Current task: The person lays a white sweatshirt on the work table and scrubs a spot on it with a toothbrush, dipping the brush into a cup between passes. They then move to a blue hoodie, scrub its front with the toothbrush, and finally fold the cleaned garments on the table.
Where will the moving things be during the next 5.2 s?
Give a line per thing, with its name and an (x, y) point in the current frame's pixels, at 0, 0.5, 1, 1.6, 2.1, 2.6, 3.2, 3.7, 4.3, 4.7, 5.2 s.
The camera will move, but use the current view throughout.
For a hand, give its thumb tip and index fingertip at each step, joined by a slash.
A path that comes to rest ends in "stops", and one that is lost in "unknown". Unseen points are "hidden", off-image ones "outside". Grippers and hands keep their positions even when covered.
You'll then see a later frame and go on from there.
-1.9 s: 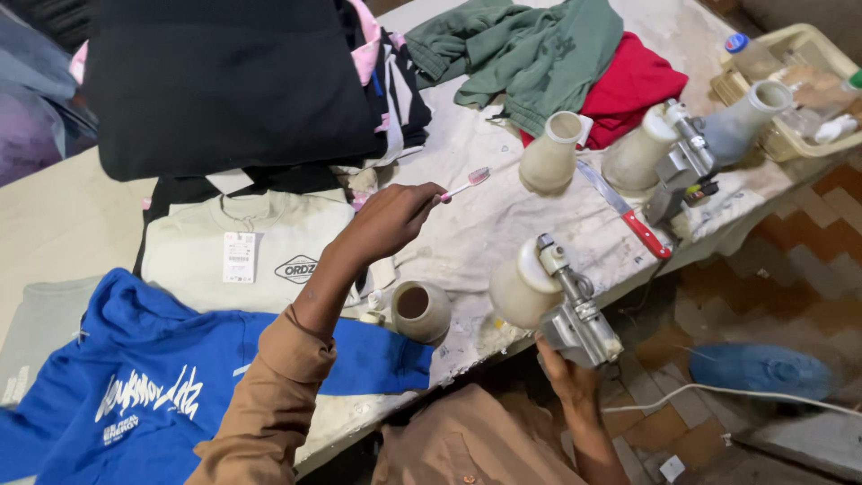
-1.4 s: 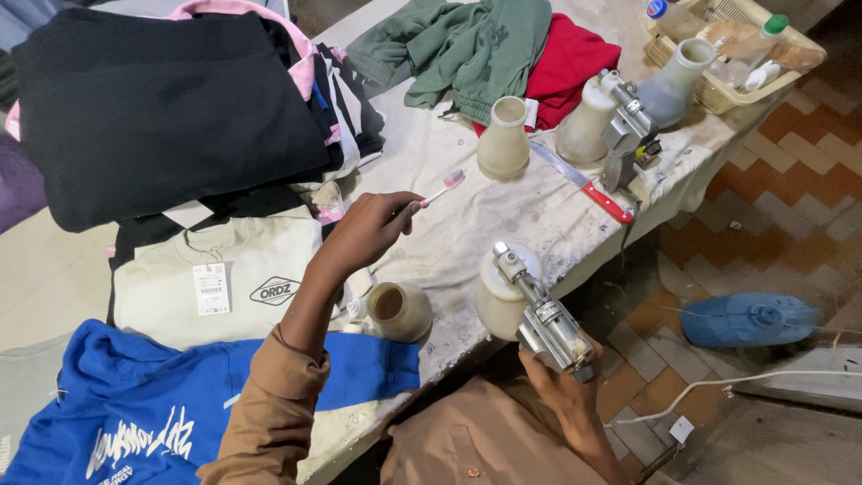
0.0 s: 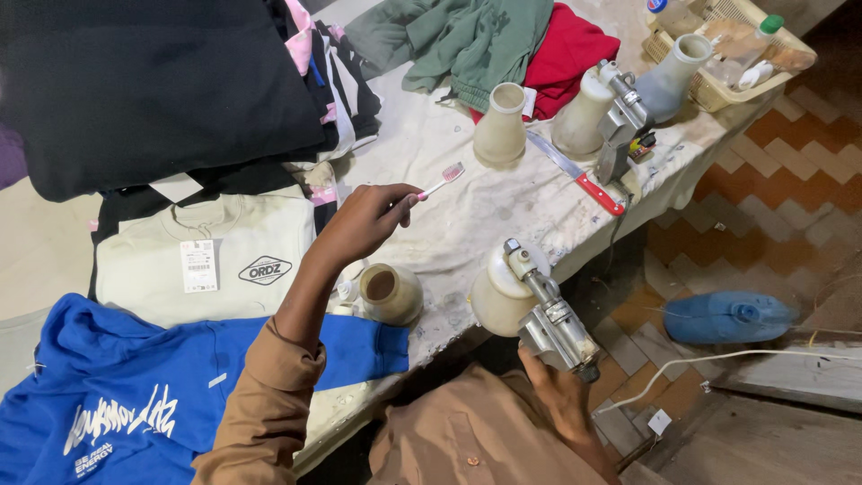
pink and white toothbrush: (434, 189) (436, 190) (420, 197) (486, 273) (474, 293) (477, 289) (474, 294) (479, 297) (476, 297) (480, 302) (483, 303)
metal spray gun with white canister: (531, 304) (528, 307) (523, 306) (577, 343) (590, 381) (586, 371) (585, 367) (579, 371) (581, 360) stops
left hand: (413, 202)/(422, 196) (415, 203)/(424, 198) (404, 209)/(408, 208) (475, 290)/(475, 286) (462, 312)/(462, 305) (467, 306)/(467, 294) (466, 312)/(465, 299) (471, 315)/(469, 302) (467, 316)/(468, 301) (471, 319)/(470, 305) (473, 322)/(474, 304)
right hand: (527, 341)/(526, 340) (527, 348)/(522, 346) (525, 348)/(518, 350) (566, 379)/(574, 356) (596, 427)/(604, 409) (594, 418)/(603, 392) (590, 413)/(595, 386) (588, 416)/(594, 391) (589, 406)/(596, 379) stops

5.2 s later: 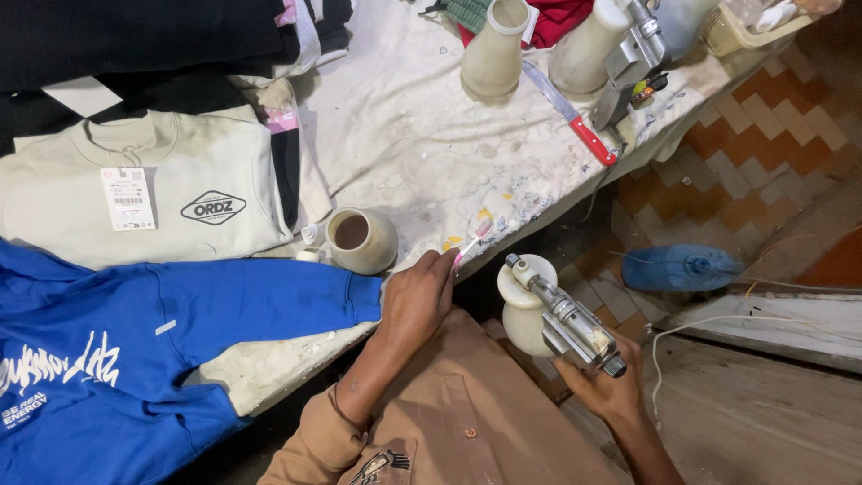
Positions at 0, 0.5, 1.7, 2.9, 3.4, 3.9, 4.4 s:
pink and white toothbrush: (463, 252) (463, 252) (453, 241) (459, 244) (461, 244) (459, 242) (421, 241)
metal spray gun with white canister: (552, 315) (555, 307) (544, 311) (541, 307) (546, 299) (541, 307) (534, 247)
left hand: (452, 272)/(454, 253) (452, 272)/(454, 253) (441, 257)/(442, 242) (448, 260)/(449, 245) (450, 261)/(450, 246) (450, 258)/(450, 242) (416, 261)/(415, 246)
right hand: (556, 358)/(565, 330) (561, 350)/(572, 325) (550, 353)/(559, 331) (546, 347)/(554, 324) (549, 339)/(559, 314) (548, 349)/(556, 324) (530, 286)/(540, 275)

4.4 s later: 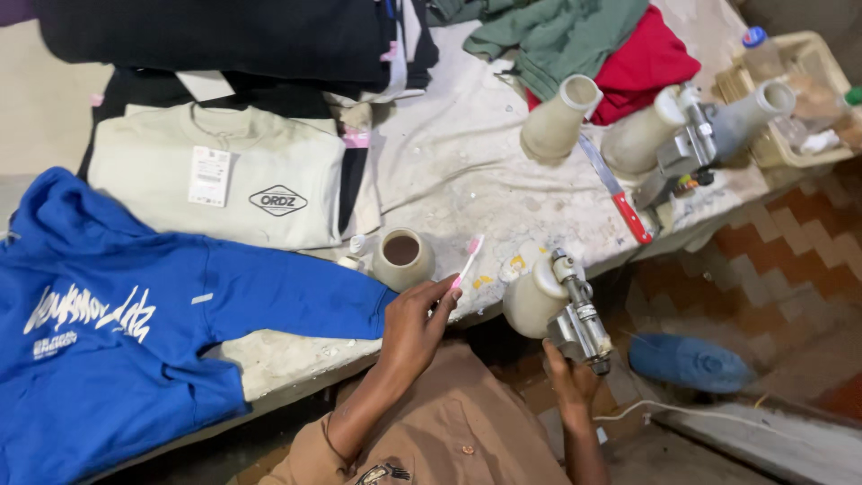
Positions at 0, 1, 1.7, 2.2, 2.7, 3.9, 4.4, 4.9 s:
pink and white toothbrush: (462, 275) (271, 334) (237, 309) (240, 300) (243, 301) (286, 300) stops
metal spray gun with white canister: (560, 306) (518, 189) (540, 203) stops
small white squeeze bottle: (358, 245) (358, 245) (358, 245) (358, 245) (358, 245) (379, 252) (308, 273) (247, 295)
left hand: (458, 292)/(458, 278) (290, 335)/(303, 323) (233, 308)/(211, 269) (247, 321)/(216, 261) (247, 323)/(217, 264) (243, 309)/(237, 279) (220, 308)/(200, 285) (252, 311)/(214, 271)
right hand: (549, 343)/(560, 335) (501, 225)/(537, 205) (270, 315)/(277, 323) (270, 301)/(284, 304) (275, 297)/(284, 299) (370, 255)/(402, 245) (306, 275)/(313, 262) (246, 302)/(248, 285)

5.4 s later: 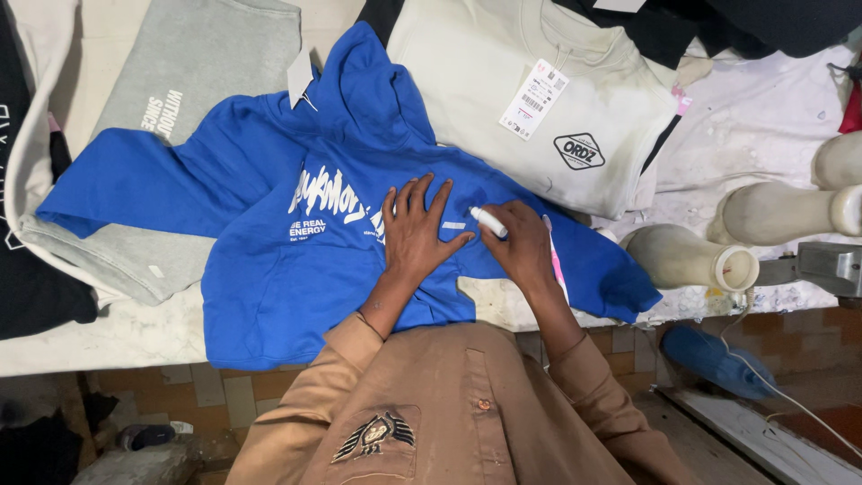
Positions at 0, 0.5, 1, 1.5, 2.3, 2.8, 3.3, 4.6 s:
pink and white toothbrush: (556, 264) (556, 264) (556, 264) (556, 264) (556, 264) (559, 253) outside (511, 213)
small white squeeze bottle: (490, 222) (493, 213) (490, 207) (483, 208) (638, 218) stops
right hand: (481, 228)/(483, 210) (482, 219)/(483, 200) (480, 216)/(482, 194) (473, 215)/(474, 196) (619, 214)/(656, 197) (547, 259)/(564, 246) outside (516, 222)/(515, 204)

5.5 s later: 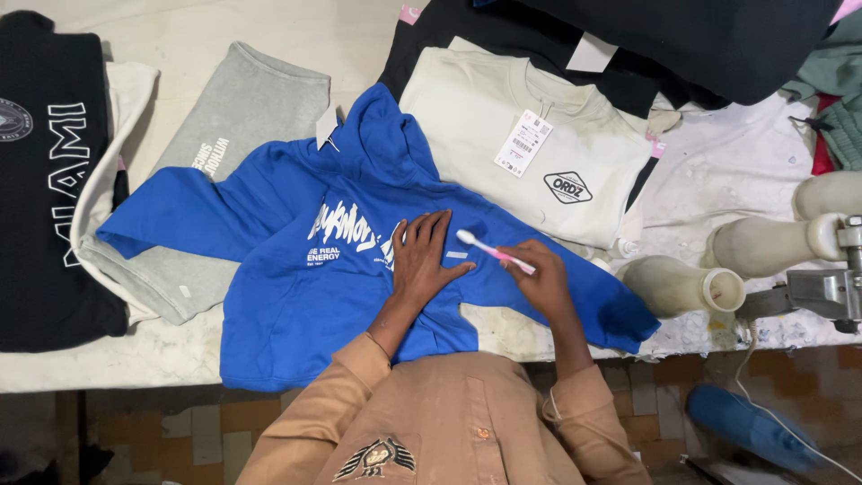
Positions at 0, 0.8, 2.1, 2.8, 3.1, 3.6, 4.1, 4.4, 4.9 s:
pink and white toothbrush: (496, 252) (497, 262) (527, 249) (538, 274) stops
small white sticker strip: (457, 255) (457, 255) (457, 255) (459, 253) (457, 253) (458, 253) (460, 256) (551, 348) (560, 356)
left hand: (472, 268)/(446, 212) (473, 268)/(448, 213) (453, 258)/(451, 237) (449, 255)/(448, 250) (459, 265)/(470, 244) (459, 274)/(472, 240) (457, 274)/(474, 237) (465, 273)/(472, 227) (463, 265)/(449, 208)
right hand: (500, 262)/(498, 245) (501, 273)/(498, 256) (533, 261)/(533, 246) (466, 259)/(469, 250) (466, 257)/(468, 253) (471, 268)/(478, 261) (467, 272)/(473, 268) (540, 348)/(539, 348) (542, 356)/(568, 365)

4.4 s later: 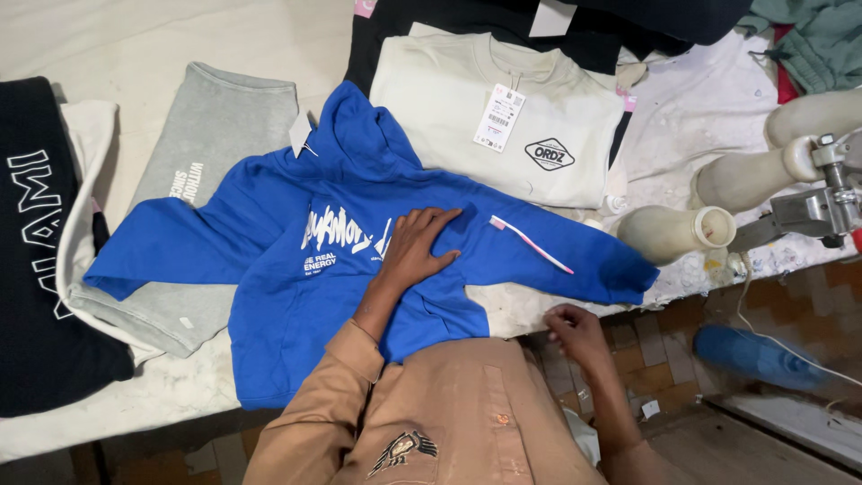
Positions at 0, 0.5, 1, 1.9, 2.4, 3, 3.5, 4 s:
pink and white toothbrush: (531, 244) (531, 244) (522, 233) (489, 226) (479, 227) (496, 198) (539, 162) (539, 162)
left hand: (459, 256)/(459, 210) (456, 249)/(433, 195) (465, 244)/(466, 198) (463, 254)/(464, 200) (457, 248)/(456, 190) (466, 239)/(435, 182) (303, 316)/(285, 319) (259, 366)/(264, 359)
right hand: (544, 317)/(544, 318) (548, 325)/(575, 329) (519, 240)/(522, 228) (495, 234)/(486, 224) (479, 235)/(472, 225) (495, 201)/(492, 192) (523, 223)/(522, 214) (466, 324)/(479, 329)

